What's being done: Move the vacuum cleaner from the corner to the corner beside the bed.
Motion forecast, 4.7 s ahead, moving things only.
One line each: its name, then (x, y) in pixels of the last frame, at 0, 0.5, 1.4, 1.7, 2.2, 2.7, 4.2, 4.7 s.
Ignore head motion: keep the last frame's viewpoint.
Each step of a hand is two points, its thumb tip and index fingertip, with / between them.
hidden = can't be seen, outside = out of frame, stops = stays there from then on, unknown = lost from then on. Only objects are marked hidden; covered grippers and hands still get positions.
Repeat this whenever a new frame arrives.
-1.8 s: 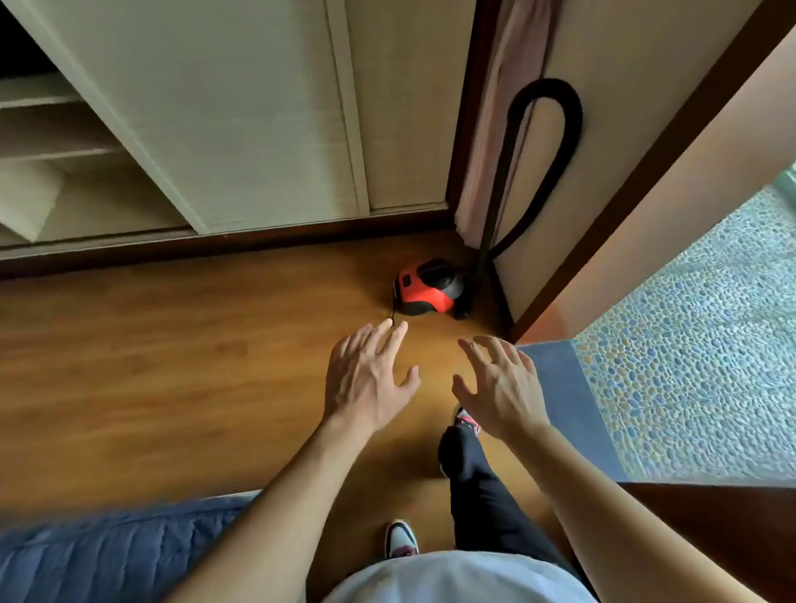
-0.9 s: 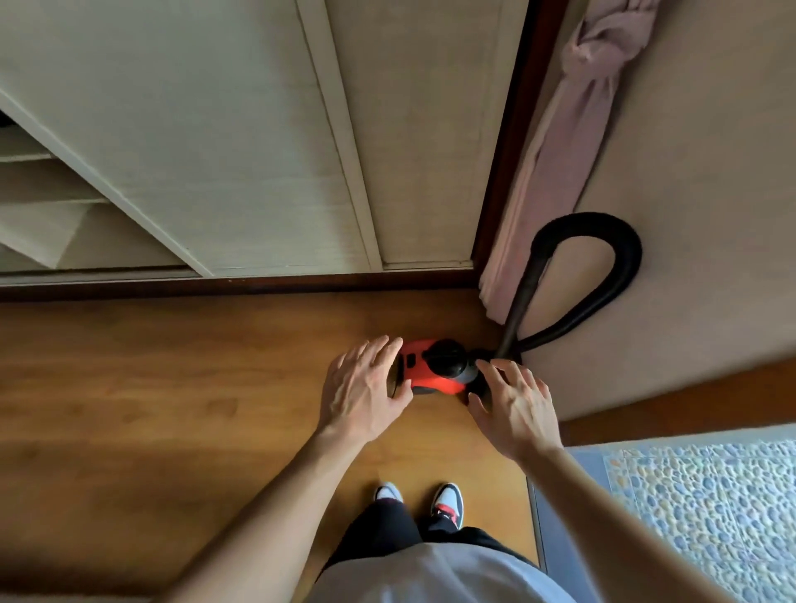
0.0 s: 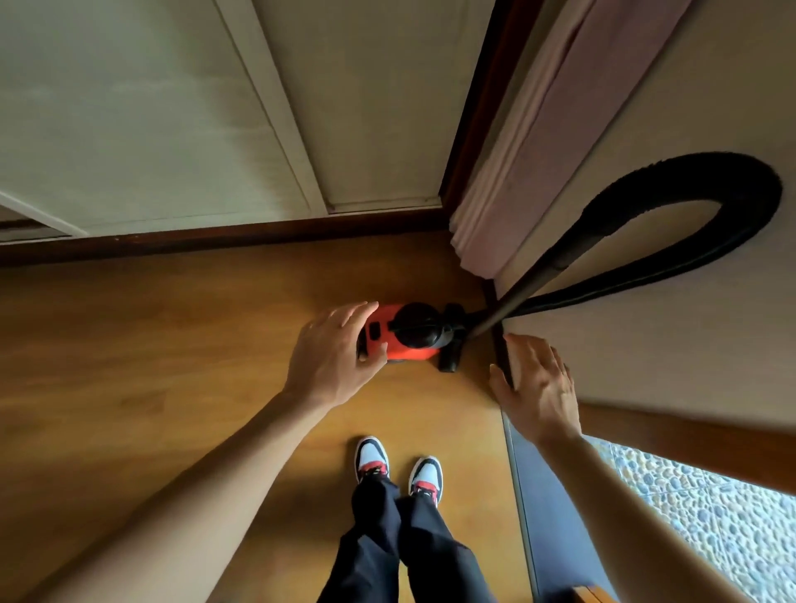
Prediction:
red and black vacuum cleaner: (408, 332) (408, 332) (412, 339) (408, 337) (406, 332) (393, 335) (165, 333) outside
left hand: (384, 341)/(370, 304) (422, 347)/(415, 326) (436, 330)/(428, 325) (437, 329)/(427, 329) (434, 320)/(431, 313) (420, 307)/(407, 307) outside outside
right hand: (495, 370)/(507, 346) (482, 344)/(503, 333) (482, 303)/(484, 312) (478, 304)/(480, 313) (460, 299)/(464, 310) (453, 268)/(460, 272) unknown

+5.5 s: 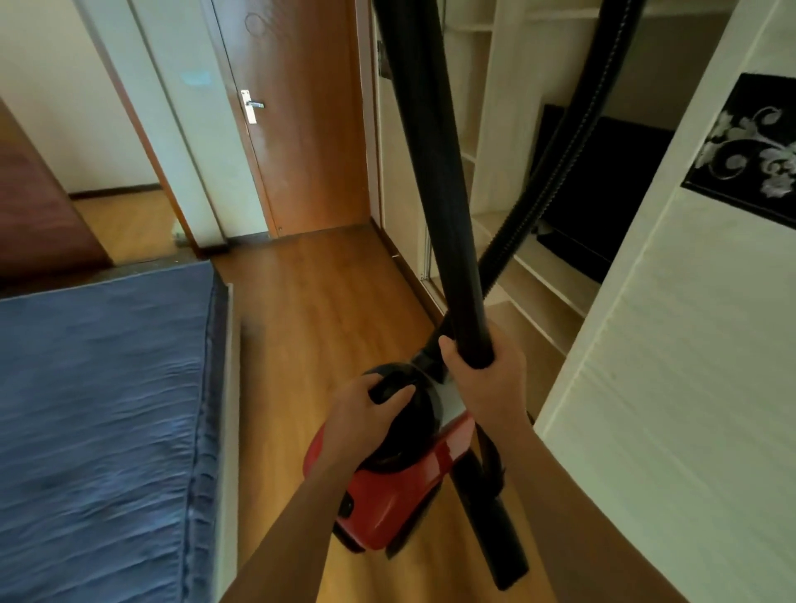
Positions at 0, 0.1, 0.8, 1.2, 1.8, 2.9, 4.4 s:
red and black vacuum cleaner: (392, 458) (385, 429) (386, 267) (356, 240) (296, 192) (282, 155) (180, 142)
black power cord with plug: hidden hidden (368, 299) (327, 254) (286, 211) hidden (191, 147)
left hand: (411, 385)/(403, 394) (398, 365)/(391, 374) (378, 249)/(376, 254) (352, 226)/(350, 229) (300, 181)/(298, 185) (276, 153)/(275, 153) (171, 145)/(172, 148)
right hand: (442, 341)/(455, 349) (427, 319)/(440, 326) (399, 201)/(407, 203) (362, 187)/(366, 188) (304, 156)/(307, 156) (279, 127)/(283, 127) (168, 120)/(170, 118)

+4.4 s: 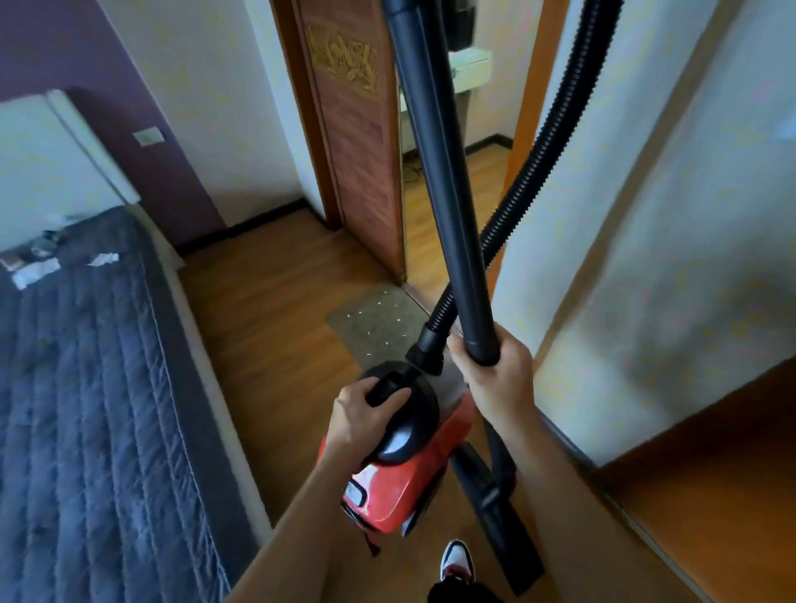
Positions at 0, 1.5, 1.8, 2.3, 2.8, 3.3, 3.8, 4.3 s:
red and black vacuum cleaner: (398, 448) (198, 226) (195, 196) (182, 157) (152, 140) (144, 115) (173, 112) (205, 151)
left hand: (406, 390)/(389, 409) (184, 189)/(184, 204) (187, 165)/(186, 175) (169, 130)/(168, 140) (148, 119)/(144, 123) (143, 99)/(139, 103) (169, 96)/(167, 99) (201, 138)/(199, 139)
right hand: (450, 337)/(462, 338) (194, 159)/(201, 154) (190, 131)/(195, 125) (176, 103)/(180, 97) (153, 95)/(157, 93) (157, 71)/(165, 75) (186, 76)/(190, 76) (214, 116)/(215, 114)

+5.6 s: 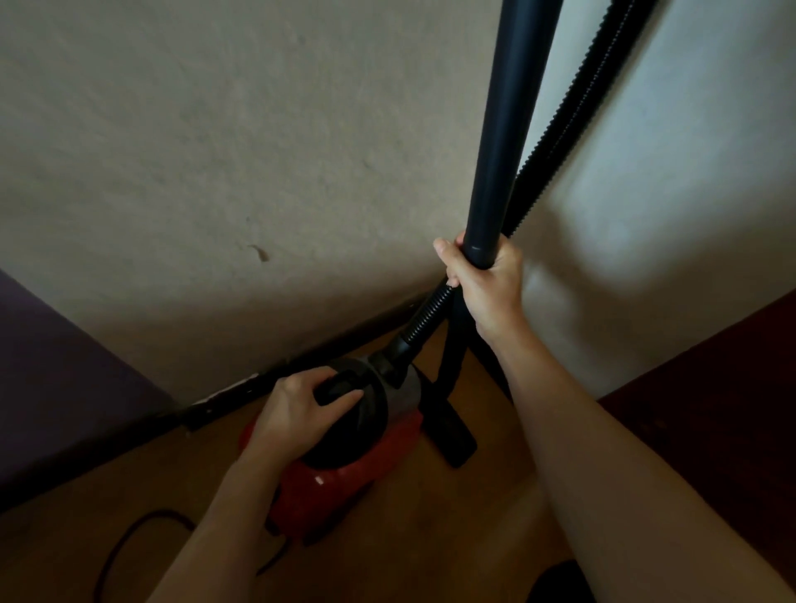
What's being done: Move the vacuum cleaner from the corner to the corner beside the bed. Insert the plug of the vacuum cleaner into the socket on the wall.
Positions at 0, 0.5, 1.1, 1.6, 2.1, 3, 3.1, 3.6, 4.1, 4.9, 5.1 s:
red and black vacuum cleaner: (338, 445) (339, 443) (326, 456) (327, 452) (322, 444) stops
black power cord with plug: (139, 528) (139, 528) (139, 528) (139, 528) (139, 528) (139, 528) (139, 528) (139, 528) (139, 528) outside outside
left hand: (356, 393)/(349, 389) (369, 383)/(361, 371) (357, 394)/(355, 373) (368, 389)/(363, 368) (373, 376)/(363, 358) (194, 524)/(190, 503) (198, 537)/(194, 521) (221, 541)/(216, 526) (262, 556)/(217, 493) (211, 536)/(196, 515) (210, 550)/(212, 505)
right hand: (438, 244)/(455, 253) (450, 251)/(469, 253) (439, 252)/(455, 261) (441, 269)/(456, 274) (458, 276)/(490, 248) (290, 496)/(283, 453) (289, 504)/(282, 459) (308, 481)/(293, 444) (282, 460)/(293, 422) stops

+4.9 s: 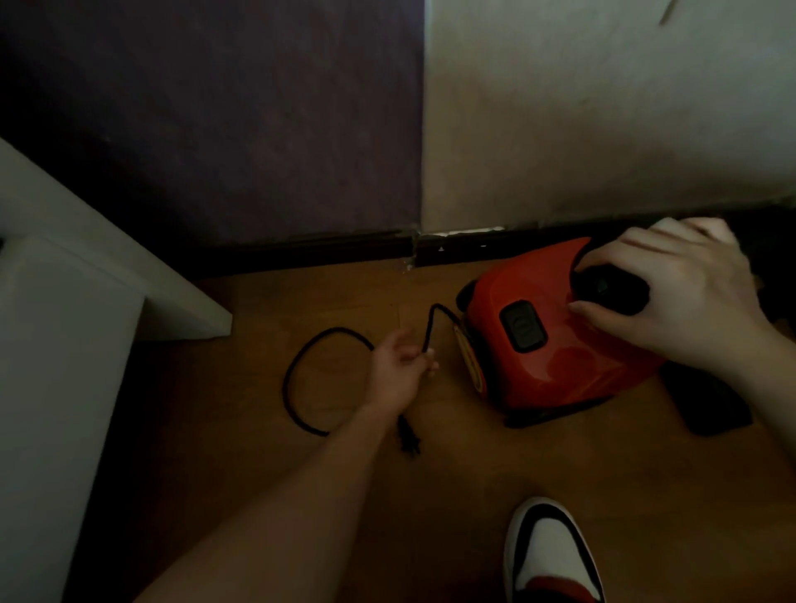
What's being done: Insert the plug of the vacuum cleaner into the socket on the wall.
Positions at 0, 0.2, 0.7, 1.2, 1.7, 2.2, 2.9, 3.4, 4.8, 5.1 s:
black power cord with plug: (373, 404) (377, 412) (370, 452) (383, 443) (405, 430) (376, 452) (375, 492) (387, 463) (366, 492) (387, 493)
left hand: (429, 361)/(416, 337) (452, 366)/(468, 323) (461, 443)/(453, 439) (434, 394)/(446, 402) (456, 384)/(445, 288) (430, 450)/(403, 425) (496, 423)/(476, 434) (509, 407)/(510, 417) (475, 374)/(460, 391) (494, 363)/(496, 379)

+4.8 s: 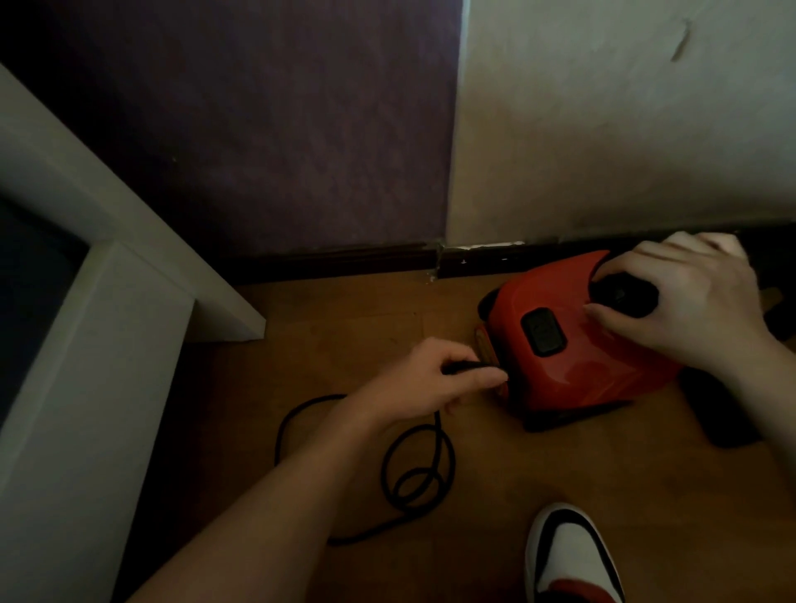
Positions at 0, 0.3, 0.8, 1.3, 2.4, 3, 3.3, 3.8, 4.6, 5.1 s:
black power cord with plug: (410, 466) (421, 470) (436, 471) (410, 438) (402, 442) (383, 415) (344, 310) (336, 35) hidden hidden
left hand: (501, 374)/(487, 390) (519, 365)/(519, 381) (465, 396)/(475, 399) (437, 355)/(457, 353) (383, 410)/(388, 377) (324, 410)/(331, 379) (309, 351)/(315, 347) (298, 191)/(303, 179) unknown
right hand: (591, 300)/(609, 282) (591, 303)/(609, 282) (590, 301)/(609, 281) (585, 313)/(606, 286) (458, 460)/(461, 461) (454, 455)/(454, 457) (447, 444)/(449, 448) (383, 124)/(378, 107) unknown

